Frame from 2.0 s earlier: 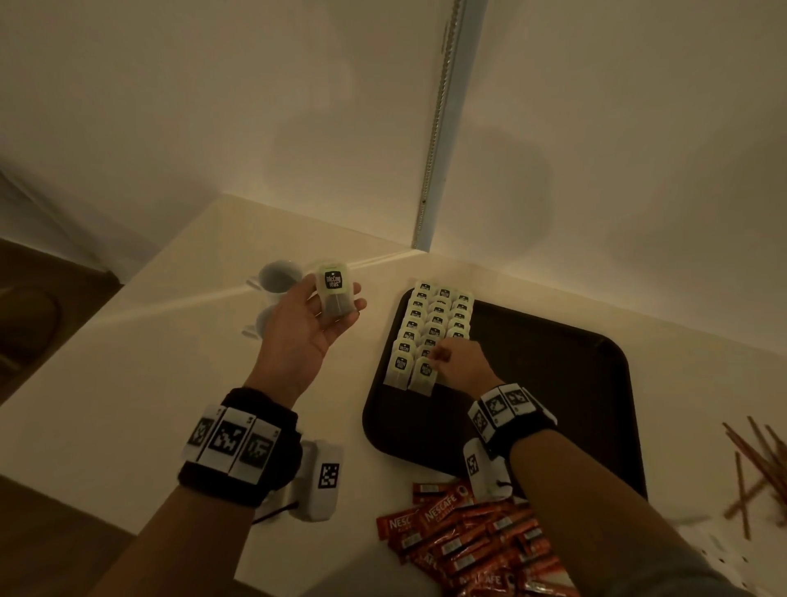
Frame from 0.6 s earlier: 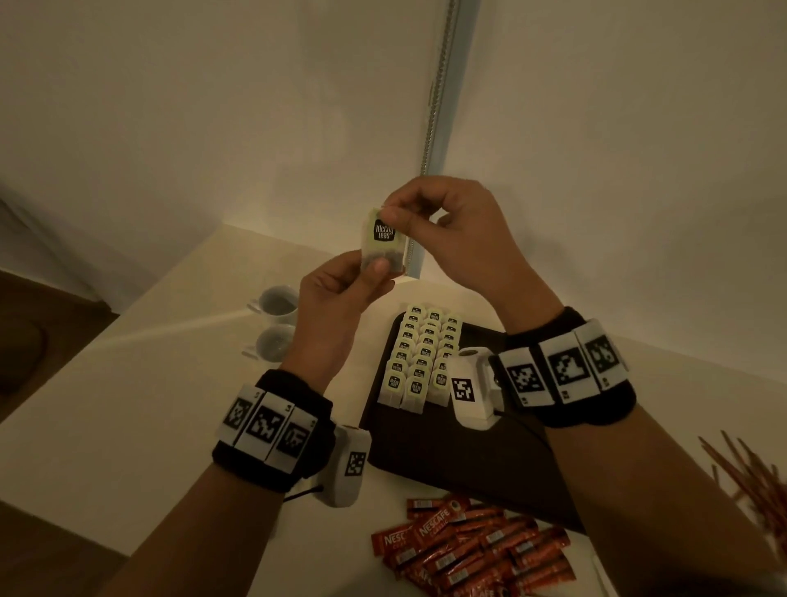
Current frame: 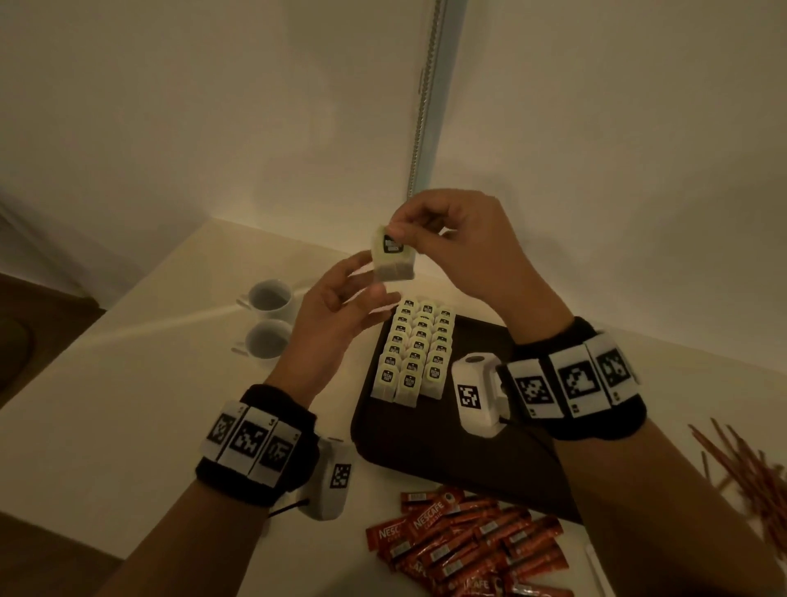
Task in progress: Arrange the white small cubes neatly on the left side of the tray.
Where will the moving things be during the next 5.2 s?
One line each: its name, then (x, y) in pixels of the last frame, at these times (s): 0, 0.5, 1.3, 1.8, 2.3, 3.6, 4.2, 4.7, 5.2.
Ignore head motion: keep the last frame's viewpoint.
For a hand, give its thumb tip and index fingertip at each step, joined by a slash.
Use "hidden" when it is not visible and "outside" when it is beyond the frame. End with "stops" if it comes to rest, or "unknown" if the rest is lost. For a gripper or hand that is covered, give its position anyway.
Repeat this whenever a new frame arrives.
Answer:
white tea bag with dark label: (393, 254) (437, 405) (433, 398) stops
white tea bag with dark label: hidden (249, 510) (249, 510) (249, 510) (268, 509) (342, 277) (353, 265) (378, 292) (390, 403)
white tea bag with dark label: hidden (260, 480) (260, 480) (267, 481) (273, 483) (326, 318) (336, 307) (328, 347) (293, 344)
left hand: (382, 286)/(378, 256) (243, 450)/(250, 444) (195, 527)/(211, 522) outside outside/(155, 582) (374, 299)/(371, 293) (382, 290)/(387, 284) (340, 304)/(346, 298) (260, 292)/(315, 300)
right hand: (391, 225)/(389, 226) (443, 395)/(444, 388) (359, 395)/(361, 389) (239, 527)/(250, 463) (264, 512)/(257, 486) (333, 247)/(334, 246) (347, 232)/(347, 232) (392, 270)/(389, 265) (402, 389)/(399, 386)

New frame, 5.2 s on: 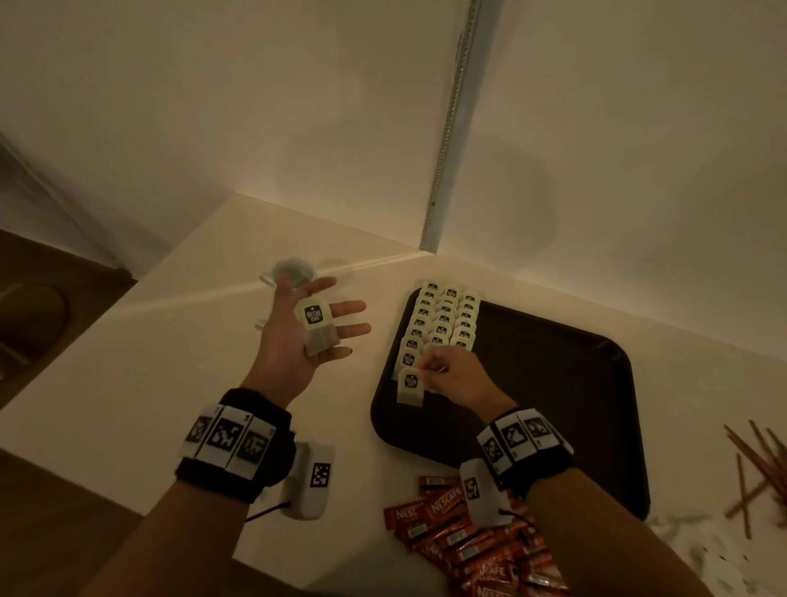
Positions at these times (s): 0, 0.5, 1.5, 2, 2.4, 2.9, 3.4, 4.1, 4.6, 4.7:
white tea bag with dark label: (317, 324) (316, 325) (385, 241) (392, 251) (409, 264) (426, 405) (425, 387) stops
white tea bag with dark label: (266, 401) (266, 401) (266, 401) (266, 401) (266, 401) (266, 401) (266, 401) (265, 404) (288, 413) (291, 412)
left hand: (285, 269)/(340, 279) (276, 271)/(340, 284) (409, 258)/(418, 238) (409, 254)/(419, 240) (421, 291)/(421, 261) (260, 404)/(277, 397) (199, 465)/(219, 458) (254, 432)/(222, 428) (263, 451)/(247, 451) (267, 454)/(250, 457)
right hand: (423, 373)/(420, 370) (412, 367)/(413, 367) (377, 199)/(372, 200) (392, 209)/(386, 211) (413, 226)/(408, 228) (437, 389)/(433, 386) (437, 375)/(437, 373) (271, 405)/(248, 394) (293, 410)/(291, 407) (295, 415)/(302, 414)

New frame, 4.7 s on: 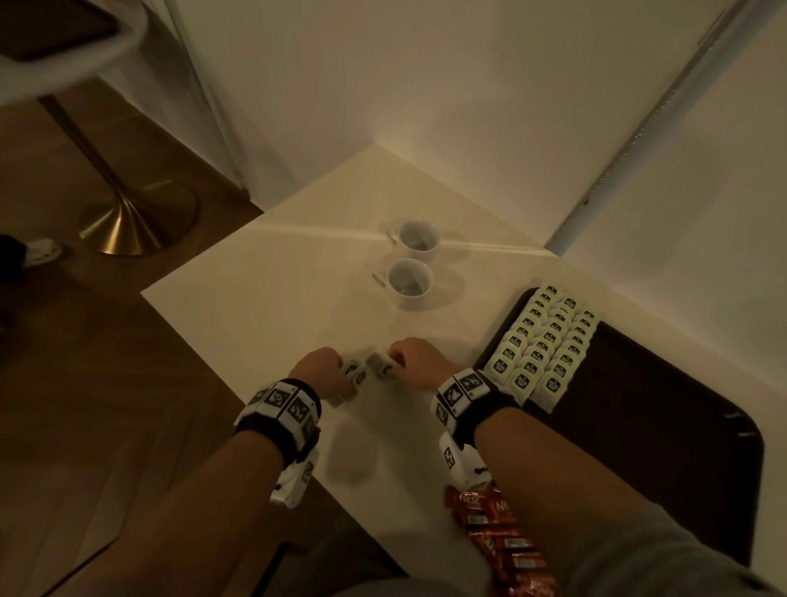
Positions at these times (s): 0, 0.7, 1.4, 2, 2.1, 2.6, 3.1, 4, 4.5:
white tea bag with dark label: (382, 364) (582, 266) (684, 236) (712, 222) (713, 220) (719, 241) (739, 239) (572, 414) (587, 409)
white tea bag with dark label: (354, 374) (486, 286) (556, 261) (567, 261) (569, 261) (558, 260) (565, 269) (493, 273) (506, 288)
left hand: (356, 393)/(342, 391) (521, 294)/(514, 283) (608, 256)/(613, 246) (614, 254)/(627, 250) (615, 252)/(628, 248) (610, 254)/(619, 247) (608, 262)/(622, 258) (482, 237)/(524, 262) (498, 246)/(538, 281)
right hand: (389, 368)/(395, 370) (561, 252)/(565, 230) (644, 196)/(639, 200) (638, 195)/(641, 204) (634, 198)/(643, 217) (624, 214)/(648, 185) (635, 203)/(628, 193) (558, 400)/(559, 397) (563, 352)/(571, 351)

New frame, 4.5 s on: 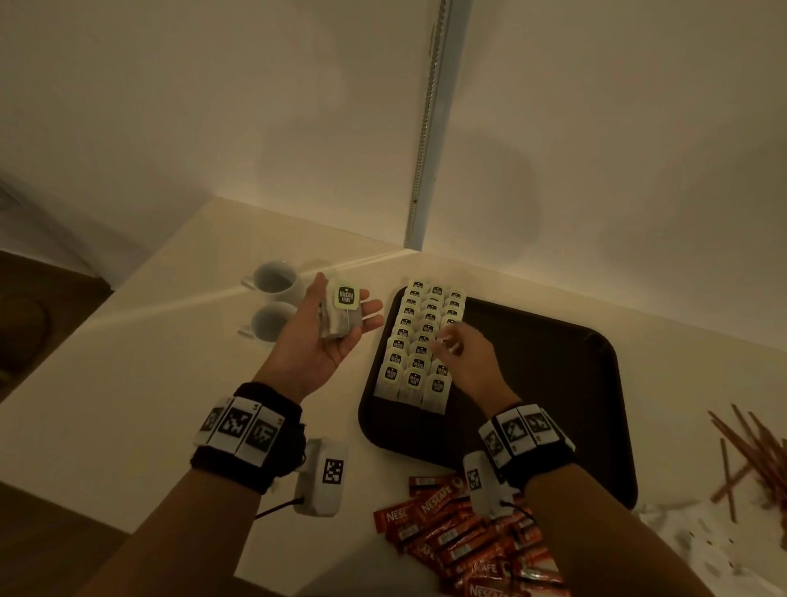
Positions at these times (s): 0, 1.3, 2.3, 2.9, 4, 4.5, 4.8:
white tea bag with dark label: (343, 308) (385, 236) (412, 281) (387, 399) stops
white tea bag with dark label: hidden (358, 271) (330, 308) (299, 308) (361, 298) (379, 232) (381, 227)
left hand: (319, 273)/(367, 293) (404, 262)/(401, 250) (320, 256)/(362, 278) (256, 264)/(333, 286) (339, 248)/(389, 263) (399, 254)/(406, 259) (396, 253)/(400, 257)
right hand: (430, 342)/(438, 337) (360, 201)/(370, 205) (410, 252)/(412, 251) (393, 382)/(392, 379) (361, 268)/(362, 263) (358, 192)/(360, 191) (364, 184)/(366, 184)

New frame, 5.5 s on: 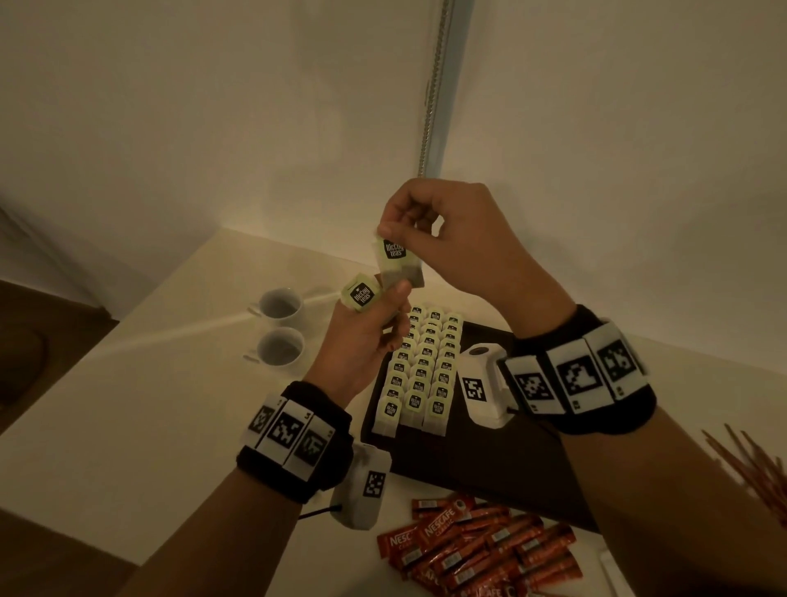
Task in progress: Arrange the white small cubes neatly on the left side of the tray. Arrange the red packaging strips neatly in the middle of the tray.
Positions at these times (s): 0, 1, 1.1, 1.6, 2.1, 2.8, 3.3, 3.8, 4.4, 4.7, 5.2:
white tea bag with dark label: (398, 260) (414, 433) (414, 427) stops
white tea bag with dark label: (362, 295) (319, 327) (318, 328) (318, 330) (363, 322) (395, 266) (401, 270) (441, 389) (435, 431) stops
left hand: (405, 284)/(401, 288) (299, 287)/(347, 309) (294, 288)/(346, 309) (287, 289)/(341, 307) (337, 263)/(403, 288) (412, 288)/(422, 274) (410, 287)/(421, 277) (327, 413)/(332, 403) (232, 519)/(246, 517) (231, 519)/(246, 516) (237, 548)/(254, 544)
right hand: (380, 223)/(383, 224) (419, 417)/(418, 412) (420, 411)/(420, 407) (416, 406)/(417, 401) (357, 293)/(356, 291) (375, 227)/(377, 230) (386, 231)/(386, 234) (441, 377)/(433, 371) (443, 418)/(443, 414) (436, 412)/(441, 405) outside/(445, 518)

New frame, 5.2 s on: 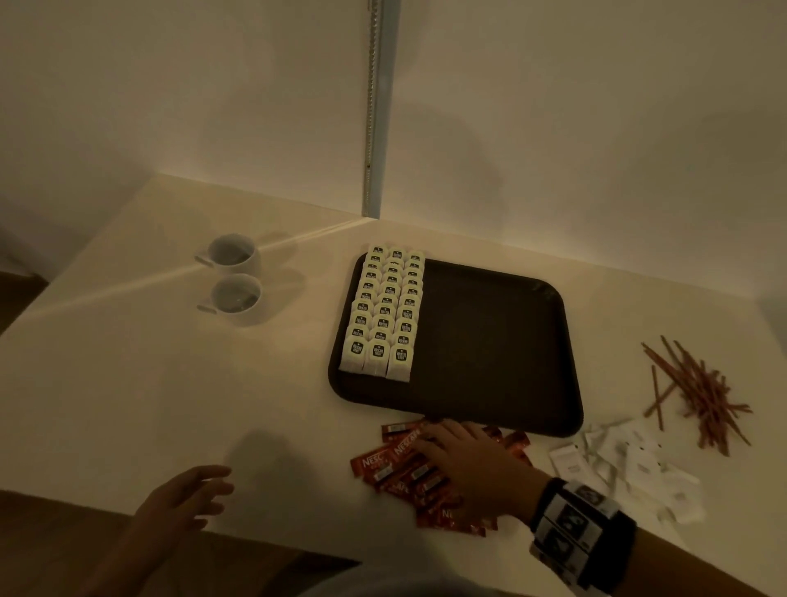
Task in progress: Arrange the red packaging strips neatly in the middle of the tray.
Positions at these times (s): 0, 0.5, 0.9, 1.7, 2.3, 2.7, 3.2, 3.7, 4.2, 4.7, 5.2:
bunch of red Nescafe sachets: (424, 468) (421, 462) (411, 433) (441, 226) (440, 250) (428, 250) (420, 296) (284, 297) (211, 364) (244, 333) (300, 287)
single red Nescafe sachet: hidden hidden hidden (471, 152) (400, 344) (400, 344) (400, 344) (400, 344) (386, 319) (385, 315) (403, 259)
left hand: (212, 485)/(229, 480) (203, 506)/(218, 501) (202, 482)/(218, 476) (396, 242)/(430, 241) (398, 230)/(439, 242) (441, 241)/(453, 239) (434, 267)/(445, 278) (315, 284)/(309, 283) (239, 356)/(238, 352) (270, 332)/(271, 326) (337, 295)/(330, 293)
right hand: (444, 509)/(411, 438) (428, 464)/(414, 434) (428, 444)/(419, 413) (424, 230)/(432, 203) (409, 251)/(410, 233) (393, 296)/(399, 240) (397, 346)/(381, 230) (407, 323)/(413, 316) (379, 342)/(391, 324) (380, 337)/(394, 317) (408, 278)/(406, 270)

